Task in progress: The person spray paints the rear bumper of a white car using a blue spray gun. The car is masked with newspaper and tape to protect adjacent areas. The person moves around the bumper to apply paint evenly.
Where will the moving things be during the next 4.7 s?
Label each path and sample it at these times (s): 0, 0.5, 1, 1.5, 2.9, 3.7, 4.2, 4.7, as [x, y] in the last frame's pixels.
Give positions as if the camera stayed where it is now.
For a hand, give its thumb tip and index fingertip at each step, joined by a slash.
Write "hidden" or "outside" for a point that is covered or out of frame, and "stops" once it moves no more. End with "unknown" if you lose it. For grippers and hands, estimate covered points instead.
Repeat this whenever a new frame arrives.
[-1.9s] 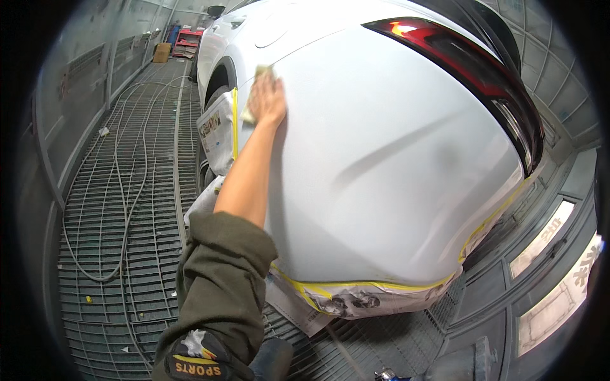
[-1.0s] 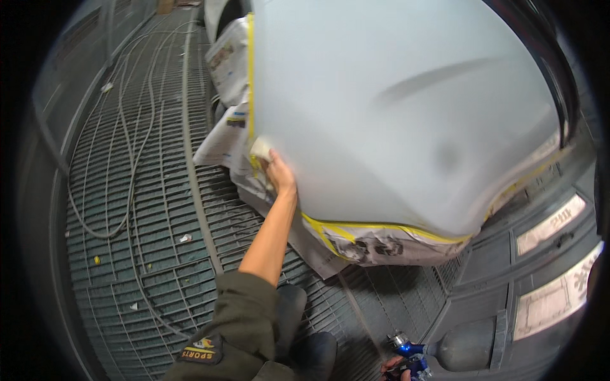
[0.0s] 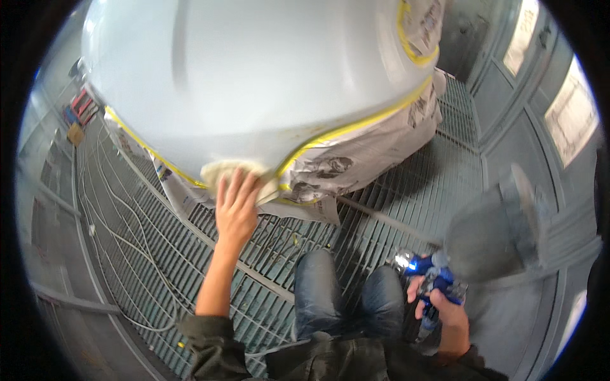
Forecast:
blue spray gun with grey cup: [437, 272] [418, 229] [406, 192] [416, 187] [456, 160] [476, 228] [475, 250] [466, 259]
beige wiping cloth: [238, 179] [266, 308] [249, 305] [249, 306] [243, 305] [251, 305] [350, 325] [396, 342]
left hand: [249, 199]/[259, 180] [256, 304]/[263, 302] [238, 302]/[247, 301] [238, 302]/[247, 301] [231, 303]/[239, 301] [239, 302]/[248, 301] [331, 318]/[340, 321] [421, 320]/[426, 308]
right hand: [433, 291]/[425, 262] [402, 263]/[394, 239] [384, 226]/[374, 218] [396, 219]/[389, 210] [446, 181]/[426, 185] [474, 252]/[447, 243] [473, 271]/[458, 241] [462, 278]/[451, 242]

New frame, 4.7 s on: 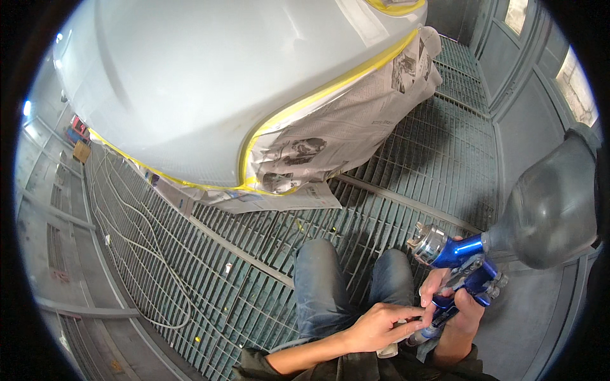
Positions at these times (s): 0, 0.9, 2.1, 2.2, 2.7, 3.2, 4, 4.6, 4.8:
blue spray gun with grey cup: [471, 262] [474, 283] [411, 239] [427, 233] [430, 220] [409, 221] [358, 203] [352, 170] [381, 153]
beige wiping cloth: [387, 350] [394, 363] [291, 333] [289, 330] [294, 325] [290, 326] [287, 324] [283, 321] [281, 321]
left hand: [418, 326]/[426, 312] [421, 339]/[427, 325] [288, 305]/[298, 306] [285, 300]/[295, 301] [285, 295]/[296, 295] [282, 295]/[292, 295] [279, 293]/[288, 293] unknown
right hand: [463, 291]/[454, 237] [462, 312]/[436, 284] [387, 286]/[380, 260] [401, 283]/[391, 255] [406, 273]/[395, 244] [379, 264]/[369, 242] [338, 246]/[332, 225] [332, 216]/[326, 207] [356, 204]/[349, 197]

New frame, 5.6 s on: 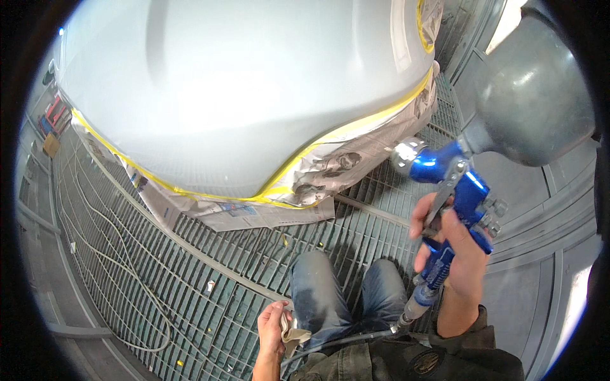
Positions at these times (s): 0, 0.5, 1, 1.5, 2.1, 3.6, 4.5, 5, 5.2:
blue spray gun with grey cup: [462, 174] [444, 171] [449, 178] [490, 175] [477, 234] [465, 245] [498, 254] [481, 238] [467, 222]
beige wiping cloth: [294, 334] [293, 335] [299, 338] [308, 328] [303, 348] [330, 349] [343, 341] [342, 336] [333, 333]
left hand: [278, 304]/[287, 304] [276, 305]/[285, 305] [284, 307]/[293, 307] [294, 306]/[301, 301] [289, 324]/[296, 322] [326, 323]/[329, 324] [351, 319]/[354, 315] [354, 318]/[357, 311] [343, 314]/[346, 308]
right hand: [449, 207]/[426, 204] [431, 205]/[405, 209] [446, 209]/[423, 208] [480, 196]/[462, 194] [477, 253]/[459, 267] [462, 261]/[448, 275] [483, 282]/[466, 272] [458, 277]/[445, 255] [442, 263]/[433, 238]

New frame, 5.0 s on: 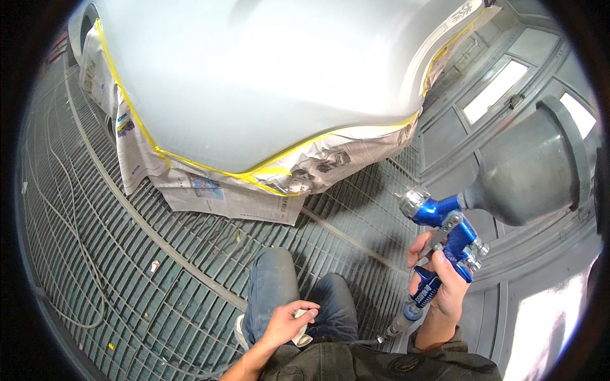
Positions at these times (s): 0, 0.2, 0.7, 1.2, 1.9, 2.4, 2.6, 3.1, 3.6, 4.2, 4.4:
blue spray gun with grey cup: [455, 223] [446, 208] [442, 205] [449, 251] [451, 294] [440, 284] [453, 268] [440, 253] [434, 246] [444, 235] [450, 229]
beige wiping cloth: [301, 331] [293, 327] [282, 324] [286, 328] [369, 353] [363, 354] [347, 345] [325, 329] [323, 324] [323, 321] [325, 316]
left hand: [315, 313]/[317, 308] [304, 308]/[306, 303] [293, 303]/[296, 299] [300, 309]/[302, 305] [387, 337]/[384, 329] [378, 335]/[375, 325] [357, 324]/[353, 319] [325, 319]/[319, 312] [323, 322]/[316, 315] [324, 320]/[321, 318] [324, 314]/[321, 311]
right hand: [439, 250]/[424, 239] [429, 235]/[416, 222] [425, 233]/[411, 221] [440, 268]/[422, 260] [444, 325]/[434, 276] [441, 298]/[420, 289] [455, 283]/[435, 257] [447, 267]/[422, 242] [439, 258]/[416, 236] [442, 248]/[419, 248] [446, 244]/[424, 241]

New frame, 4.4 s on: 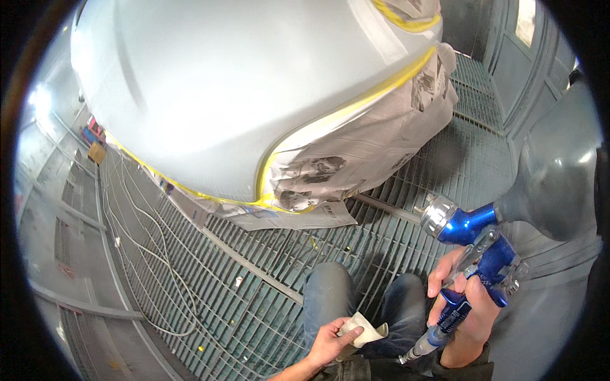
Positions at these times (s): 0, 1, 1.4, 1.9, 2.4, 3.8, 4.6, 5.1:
blue spray gun with grey cup: [491, 240] [351, 211] [337, 217] [328, 216] [484, 159] [355, 207] [482, 173] [482, 258]
beige wiping cloth: [363, 331] [312, 318] [312, 312] [302, 304] [301, 301] [300, 303] [307, 308] [308, 313]
left hand: [360, 329]/[361, 325] [308, 309]/[311, 302] [308, 303]/[310, 296] [298, 294]/[300, 288] [297, 290]/[298, 285] [298, 293]/[299, 288] [303, 296]/[304, 291] [304, 302]/[305, 298]
right hand: [475, 273]/[451, 260] [324, 271]/[336, 244] [313, 281]/[332, 253] [293, 287]/[319, 256] [465, 221]/[437, 216] [333, 269]/[326, 256] [474, 212]/[442, 220] [471, 283]/[449, 255]

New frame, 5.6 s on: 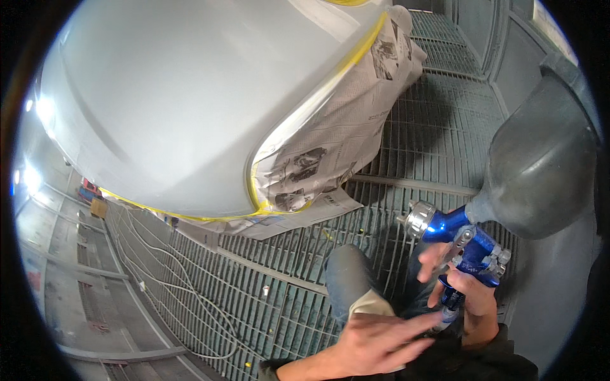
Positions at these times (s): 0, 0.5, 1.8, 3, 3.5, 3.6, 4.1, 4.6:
blue spray gun with grey cup: [471, 238] [477, 262] [481, 293] [546, 250] [559, 177] [563, 175] [525, 222] [495, 260]
beige wiping cloth: [370, 307] [407, 297] [423, 362] [369, 343] outside outside [356, 367] [311, 359]
grey air hose: [227, 324] [227, 324] [227, 324] [227, 324] [227, 324] [227, 324] [372, 361] [340, 353]
left hand: [421, 338]/[431, 314] [489, 310]/[510, 265] [444, 339]/[449, 331] [385, 324]/[387, 312] [378, 372]/[381, 355] [371, 369]/[372, 354] [380, 344]/[376, 335] [351, 349]/[346, 341]
right hand: [455, 275]/[436, 241] [472, 289]/[447, 254] [456, 333]/[443, 301] [532, 291]/[499, 271] [554, 217]/[518, 216] [555, 220]/[518, 224] [514, 260]/[501, 213] [477, 298]/[480, 230]

